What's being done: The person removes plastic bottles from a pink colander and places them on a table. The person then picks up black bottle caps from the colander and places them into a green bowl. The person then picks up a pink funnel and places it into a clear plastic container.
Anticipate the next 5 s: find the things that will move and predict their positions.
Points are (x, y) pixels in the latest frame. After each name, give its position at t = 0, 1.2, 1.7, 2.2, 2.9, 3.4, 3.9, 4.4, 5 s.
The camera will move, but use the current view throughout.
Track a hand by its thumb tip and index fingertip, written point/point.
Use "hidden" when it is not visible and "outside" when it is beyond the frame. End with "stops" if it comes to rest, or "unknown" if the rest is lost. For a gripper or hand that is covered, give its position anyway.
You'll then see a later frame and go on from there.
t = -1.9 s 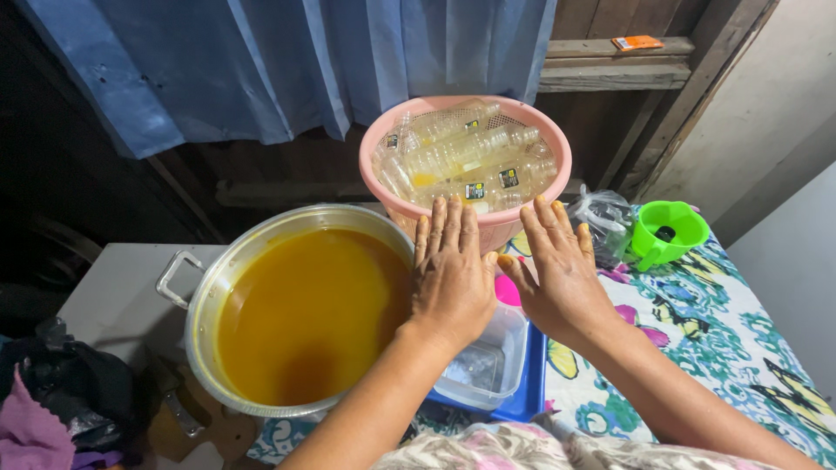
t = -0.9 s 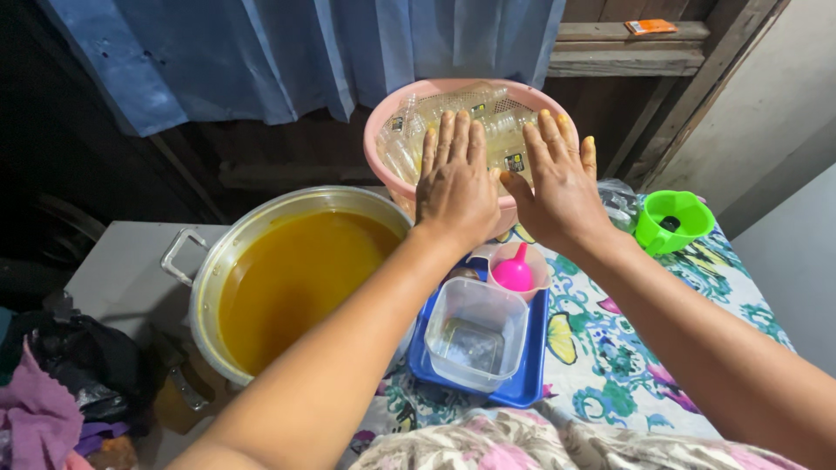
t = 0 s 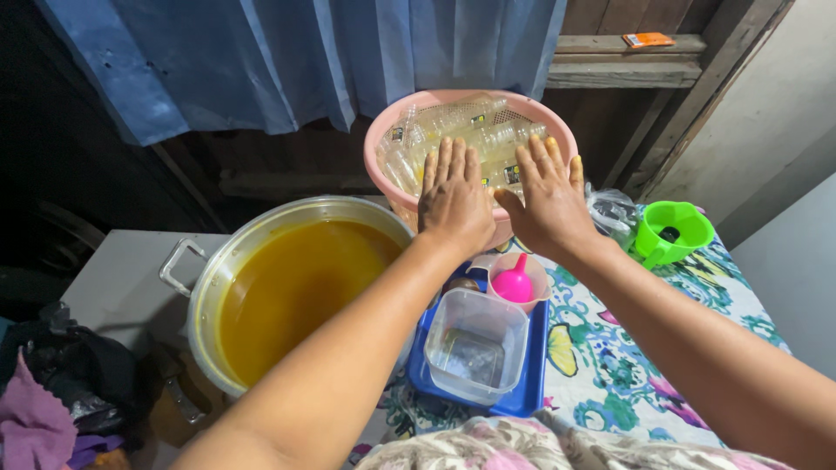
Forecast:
clear plastic bottle: (494, 138) (485, 130) (489, 136) (464, 147) (486, 106) (600, 160) (602, 254) (593, 269) (586, 275)
clear plastic bottle: hidden (489, 186) (492, 185) (496, 167) (542, 144) (644, 178) (643, 254) (635, 266) (625, 268)
left hand: (491, 190)/(468, 144) (453, 170)/(439, 130) (443, 169)/(439, 132) (456, 178)/(437, 139) (504, 142)/(468, 97) (617, 189)/(577, 124) (608, 278)/(586, 225) (591, 281)/(577, 237) (594, 286)/(571, 235)
right hand: (500, 194)/(524, 146) (490, 201)/(506, 172) (501, 203)/(504, 179) (490, 156)/(502, 141) (555, 107)/(575, 104) (644, 143)/(668, 131) (651, 227)/(665, 212) (642, 250)/(651, 235) (639, 257)/(651, 229)

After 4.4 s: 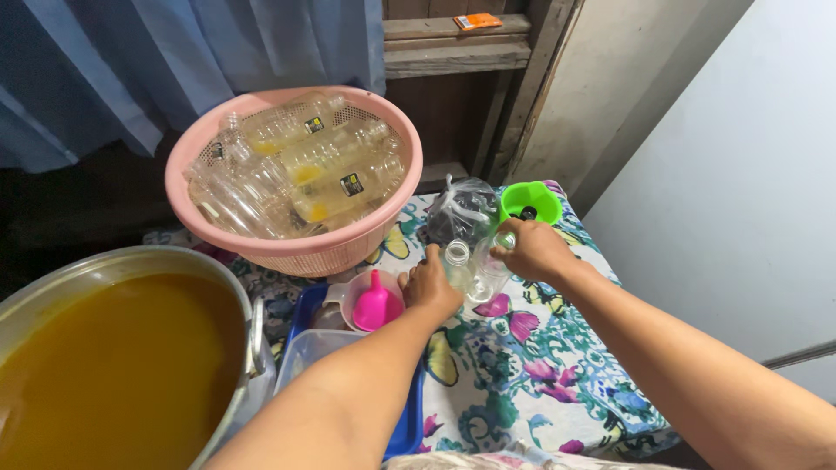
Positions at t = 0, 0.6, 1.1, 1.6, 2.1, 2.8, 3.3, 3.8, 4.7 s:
clear plastic bottle: (342, 192) (342, 192) (342, 192) (342, 192) (306, 179) (303, 189) (312, 188) (366, 145) (462, 324)
clear plastic bottle: (333, 153) (333, 153) (333, 153) (333, 153) (342, 155) (356, 151) (354, 149) (407, 114) (499, 310)
left hand: (455, 291)/(434, 246) (459, 296)/(428, 245) (425, 252)/(426, 227) (348, 208)/(336, 175) (350, 199)/(313, 142) (313, 169)/(263, 140) (317, 166)/(270, 137) (381, 147)/(328, 93) (469, 343)/(453, 287)
right hand: (491, 253)/(499, 232) (491, 259)/(499, 226) (448, 218)/(456, 199) (386, 190)/(403, 165) (328, 149)/(347, 144) (360, 143)/(376, 139) (357, 118)/(367, 119) (379, 69)/(396, 51) (494, 290)/(499, 268)

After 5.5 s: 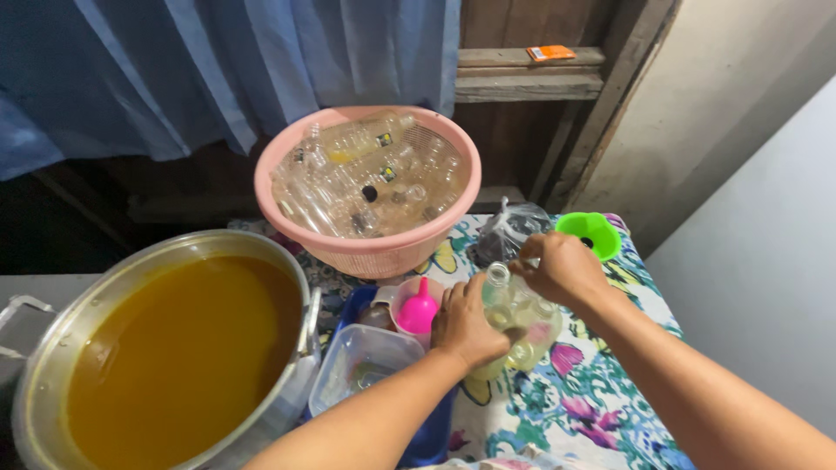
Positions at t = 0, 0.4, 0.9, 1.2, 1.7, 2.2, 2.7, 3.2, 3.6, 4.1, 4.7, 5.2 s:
clear plastic bottle: hidden hidden hidden hidden (344, 187) (345, 188) (352, 160) (447, 168) (581, 193) (592, 274) (573, 288) (572, 299)
clear plastic bottle: (366, 141) (366, 141) (366, 141) (366, 141) (375, 139) (371, 137) (396, 114) (535, 110) (662, 171) (632, 280) (608, 290) (613, 286)
left hand: (521, 333)/(482, 278) (404, 192)/(386, 177) (343, 170)/(322, 159) (345, 164)/(324, 152) (341, 159)/(328, 147) (347, 158)/(330, 150) (363, 132)/(344, 117) (482, 120)/(457, 95) (622, 165)/(609, 126) (605, 258)/(624, 244) (586, 276)/(601, 260) (580, 262)/(589, 235)
right hand: (510, 266)/(523, 256) (427, 196)/(436, 191) (359, 164)/(367, 167) (362, 151)/(372, 148) (395, 120)/(417, 109) (398, 110)/(398, 113) (411, 80)/(425, 77) (545, 42)/(574, 44) (668, 119)/(711, 113) (639, 249)/(664, 234) (610, 264)/(629, 248) (600, 227)/(620, 213)

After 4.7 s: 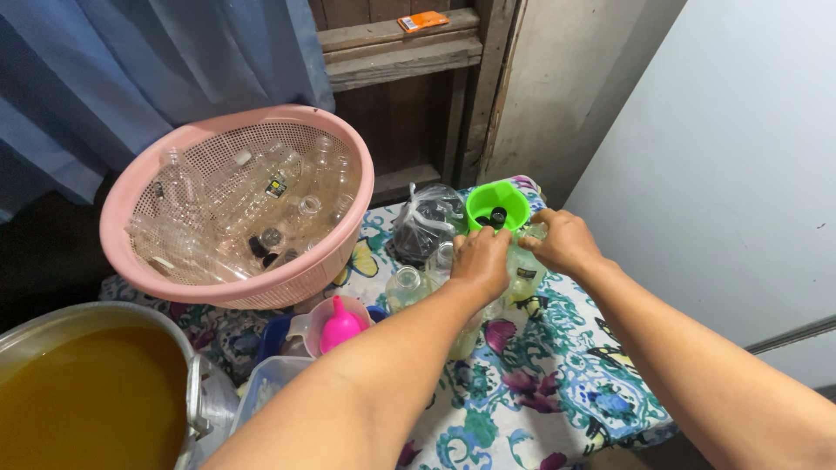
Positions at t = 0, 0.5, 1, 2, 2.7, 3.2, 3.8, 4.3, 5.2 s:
clear plastic bottle: (183, 253) (183, 253) (183, 253) (199, 251) (127, 145) (368, 234) (433, 401) (433, 399) (419, 403)
clear plastic bottle: hidden hidden hidden (278, 243) (266, 220) (456, 247) (478, 388) (475, 382) (471, 376)
left hand: (499, 262)/(510, 241) (487, 252)/(490, 222) (280, 223)/(268, 206) (215, 245)/(163, 268) (184, 157)/(92, 138) (365, 285)/(340, 213) (431, 426)/(407, 360) (427, 433)/(411, 364) (299, 249)/(281, 224)
right hand: (520, 243)/(535, 221) (499, 210)/(517, 189) (323, 214)/(332, 195) (275, 262)/(281, 241) (257, 187)/(266, 164) (429, 207)/(448, 190) (471, 391)/(474, 352) (474, 387)/(475, 351) (323, 257)/(329, 232)

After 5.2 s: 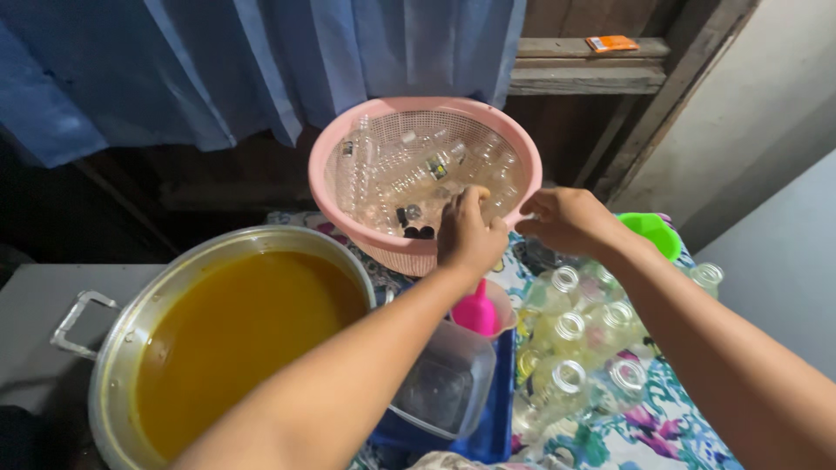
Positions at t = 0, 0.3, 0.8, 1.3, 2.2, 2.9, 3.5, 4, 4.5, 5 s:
clear plastic bottle: hidden hidden (447, 198) (446, 212) (584, 169) (760, 323) (684, 379) (680, 394) (669, 406) hidden
clear plastic bottle: hidden hidden (490, 209) (484, 207) (653, 180) outside (739, 348) (702, 356) (683, 384) (683, 384)
left hand: (494, 217)/(485, 192) (483, 212)/(474, 191) (464, 225)/(471, 192) (447, 192)/(449, 189) (605, 94)/(594, 75) (787, 279)/(766, 256) (701, 366)/(694, 352) (681, 374)/(683, 374) (673, 312)/(655, 311) (522, 230)/(509, 206)
right hand: (519, 230)/(522, 210) (495, 212)/(504, 184) (501, 218)/(495, 194) (507, 203)/(491, 192) (677, 101)/(643, 78) outside/(821, 240) (762, 318)/(736, 297) (702, 330)/(682, 312) (686, 295)/(671, 279) (574, 243)/(567, 223)

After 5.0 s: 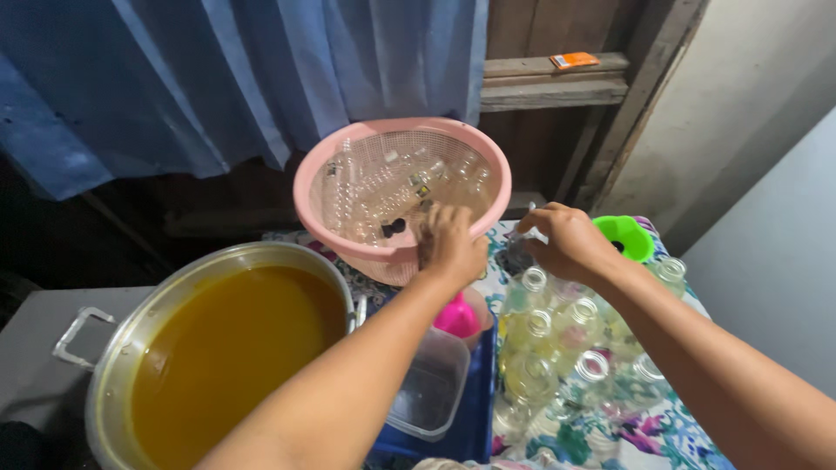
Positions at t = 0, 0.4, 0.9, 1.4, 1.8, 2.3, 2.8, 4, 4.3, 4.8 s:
clear plastic bottle: hidden hidden hidden (394, 241) (397, 244) (392, 238) (396, 235) (572, 354) (584, 372) (590, 385)
clear plastic bottle: hidden hidden hidden (437, 218) (432, 226) (433, 227) (430, 220) (713, 272) (746, 337) (685, 389)
left hand: (483, 238)/(470, 217) (425, 240)/(411, 240) (413, 236)/(403, 246) (415, 236)/(404, 248) (412, 240)/(399, 258) (410, 239)/(394, 259) (420, 236)/(417, 247) (621, 313)/(604, 305) (641, 338)/(628, 324) (641, 354)/(631, 337)
right hand: (529, 247)/(522, 230) (473, 214)/(473, 193) (469, 198)/(470, 175) (442, 232)/(443, 219) (451, 258)/(453, 243) (454, 265)/(452, 240) (433, 227)/(442, 203) (736, 234)/(772, 225) (758, 299)/(793, 284) (689, 369)/(711, 344)

